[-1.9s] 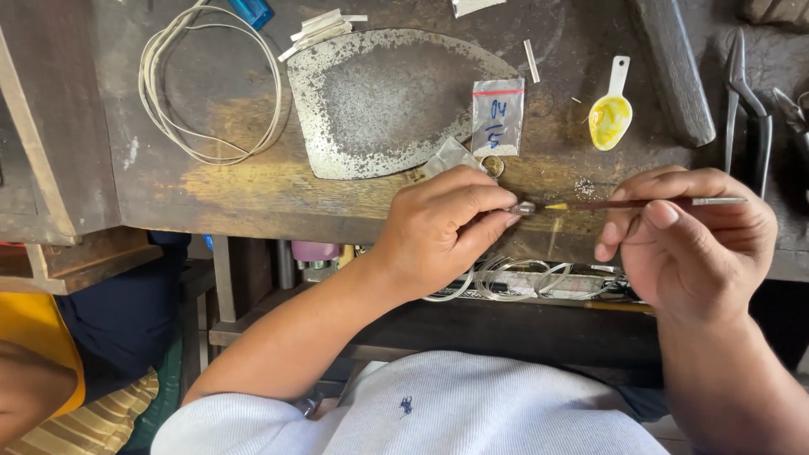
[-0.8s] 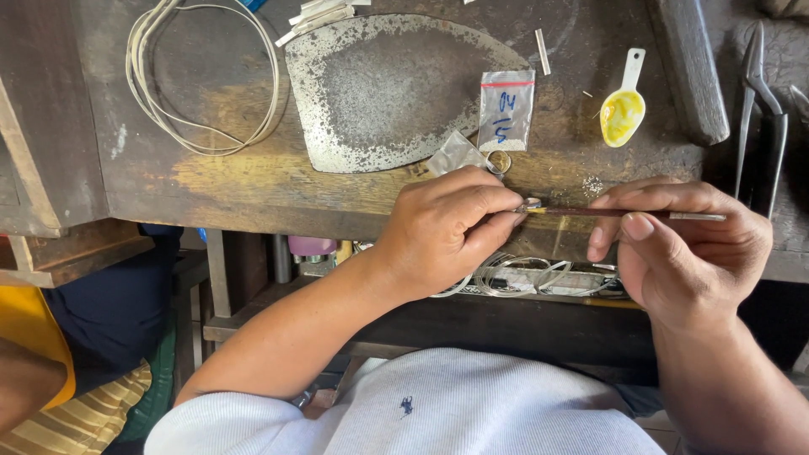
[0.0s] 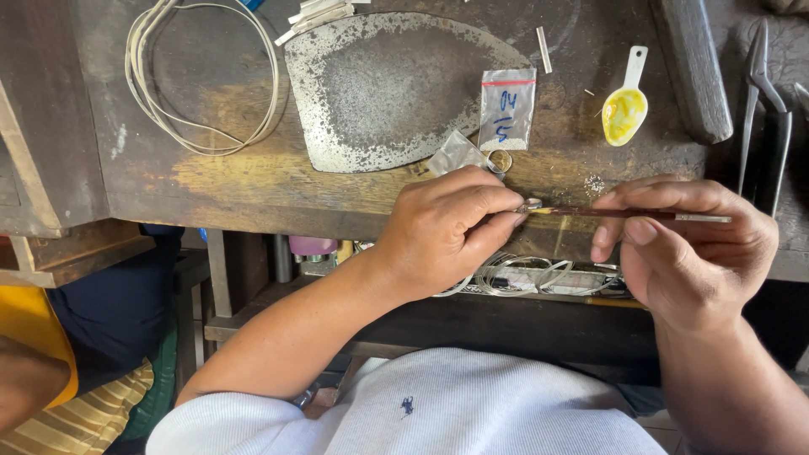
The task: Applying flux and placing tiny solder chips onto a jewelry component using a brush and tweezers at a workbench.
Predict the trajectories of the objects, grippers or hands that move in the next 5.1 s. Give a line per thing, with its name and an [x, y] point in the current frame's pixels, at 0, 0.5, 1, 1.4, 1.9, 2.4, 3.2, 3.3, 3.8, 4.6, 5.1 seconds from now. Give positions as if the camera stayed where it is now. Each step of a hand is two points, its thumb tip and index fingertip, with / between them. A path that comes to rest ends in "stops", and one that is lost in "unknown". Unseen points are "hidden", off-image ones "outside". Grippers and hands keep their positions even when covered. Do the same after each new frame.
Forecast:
thin brown flux brush: [628, 214] [627, 214] [726, 139] [719, 135] [739, 151] [646, 211] [630, 213] [631, 215] [666, 212] outside [761, 126]
right hand: [637, 227]/[630, 199] [633, 227]/[626, 201] [728, 132]/[719, 128] [715, 130]/[713, 119] [747, 149]/[737, 137] [661, 220]/[647, 198] [639, 225]/[628, 202] [638, 225]/[627, 202] [708, 222]/[676, 191] outside [762, 153]/[744, 117]

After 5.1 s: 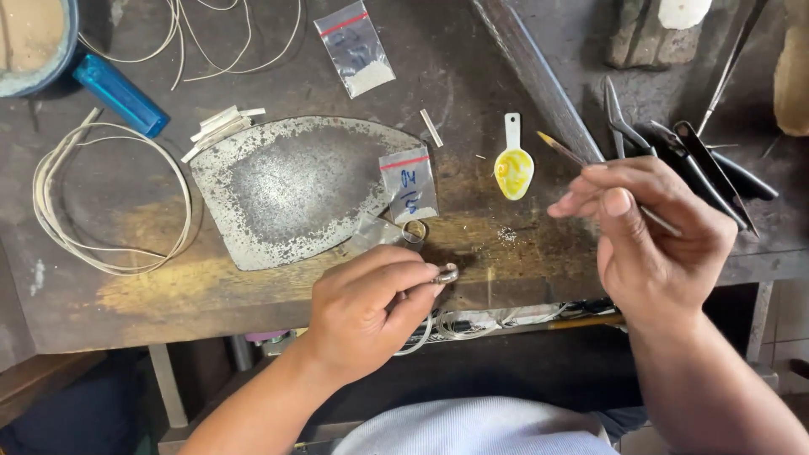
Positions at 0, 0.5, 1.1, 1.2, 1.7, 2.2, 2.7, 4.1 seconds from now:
thin brown flux brush: [608, 183] [605, 177] [598, 178] [600, 179] [621, 225] [615, 224] [604, 222] [577, 258]
right hand: [613, 208]/[596, 175] [589, 174]/[596, 166] [583, 171]/[587, 167] [588, 171]/[591, 167] [622, 221]/[611, 208] [611, 217]/[607, 209] [599, 218]/[591, 216] [567, 280]/[557, 266]

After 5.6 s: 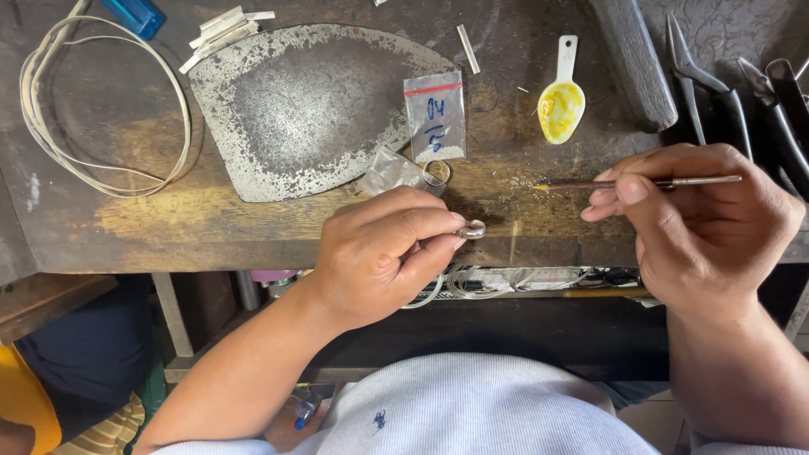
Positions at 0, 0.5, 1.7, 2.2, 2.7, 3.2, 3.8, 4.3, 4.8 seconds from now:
thin brown flux brush: [637, 183] [635, 184] [638, 181] [654, 175] [641, 179] [655, 178] [652, 182] stops
right hand: [628, 167]/[622, 177] [624, 166]/[618, 178] [628, 163]/[627, 176] [645, 166]/[646, 167] [631, 160]/[632, 173] [644, 162]/[642, 169] [640, 163]/[638, 173] stops

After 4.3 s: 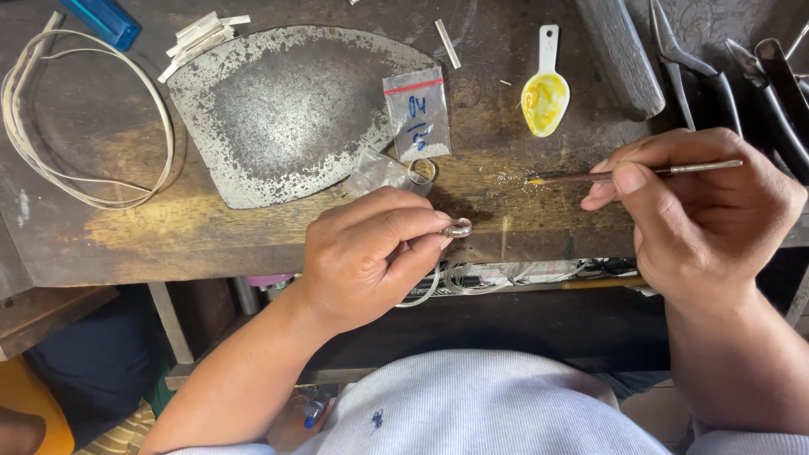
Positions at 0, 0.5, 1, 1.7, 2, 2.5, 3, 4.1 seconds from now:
thin brown flux brush: [635, 172] [632, 173] [600, 212] [555, 220] [557, 219] [557, 223] [559, 226] [564, 224]
left hand: [444, 225]/[444, 223] [444, 225]/[444, 223] [451, 238]/[449, 232] [450, 251]/[446, 243] [450, 250]/[446, 244] [450, 249]/[446, 243] [452, 250]/[448, 243] [457, 250]/[446, 245]
right hand: [623, 155]/[625, 163] [620, 156]/[625, 164] [611, 209]/[601, 203] [564, 222]/[563, 214] [562, 221]/[561, 216] [563, 225]/[558, 211] [560, 242]/[564, 217] [570, 231]/[576, 217]

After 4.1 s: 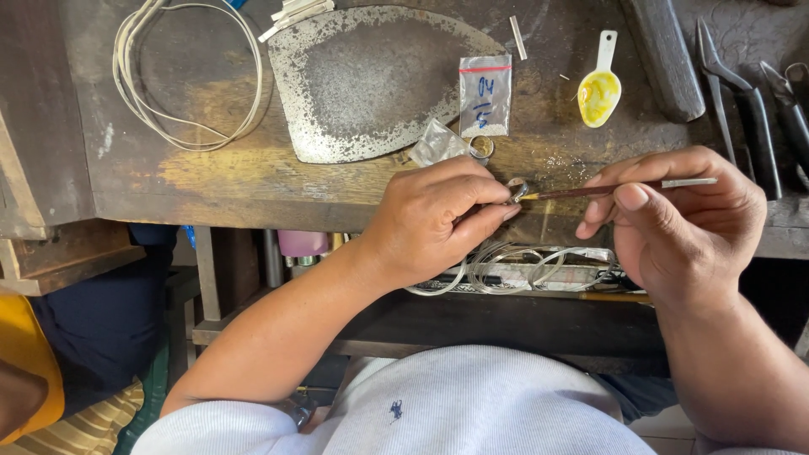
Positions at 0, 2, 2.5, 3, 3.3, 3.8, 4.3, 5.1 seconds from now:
small silver ring: [517, 190] [527, 167] [506, 178] [506, 171] [508, 168] [509, 172] [496, 164] [513, 180]
thin brown flux brush: [618, 190] hidden hidden hidden outside hidden hidden [735, 201]
long black tweezers: hidden hidden hidden [790, 128] [788, 134] [788, 139] [759, 193] [699, 188]
left hand: [514, 208]/[507, 201] [533, 185]/[517, 189] [507, 192]/[499, 196] [513, 190]/[493, 195] [515, 185]/[496, 192] [514, 188]/[498, 191] [488, 185]/[485, 167] [525, 201]/[508, 203]

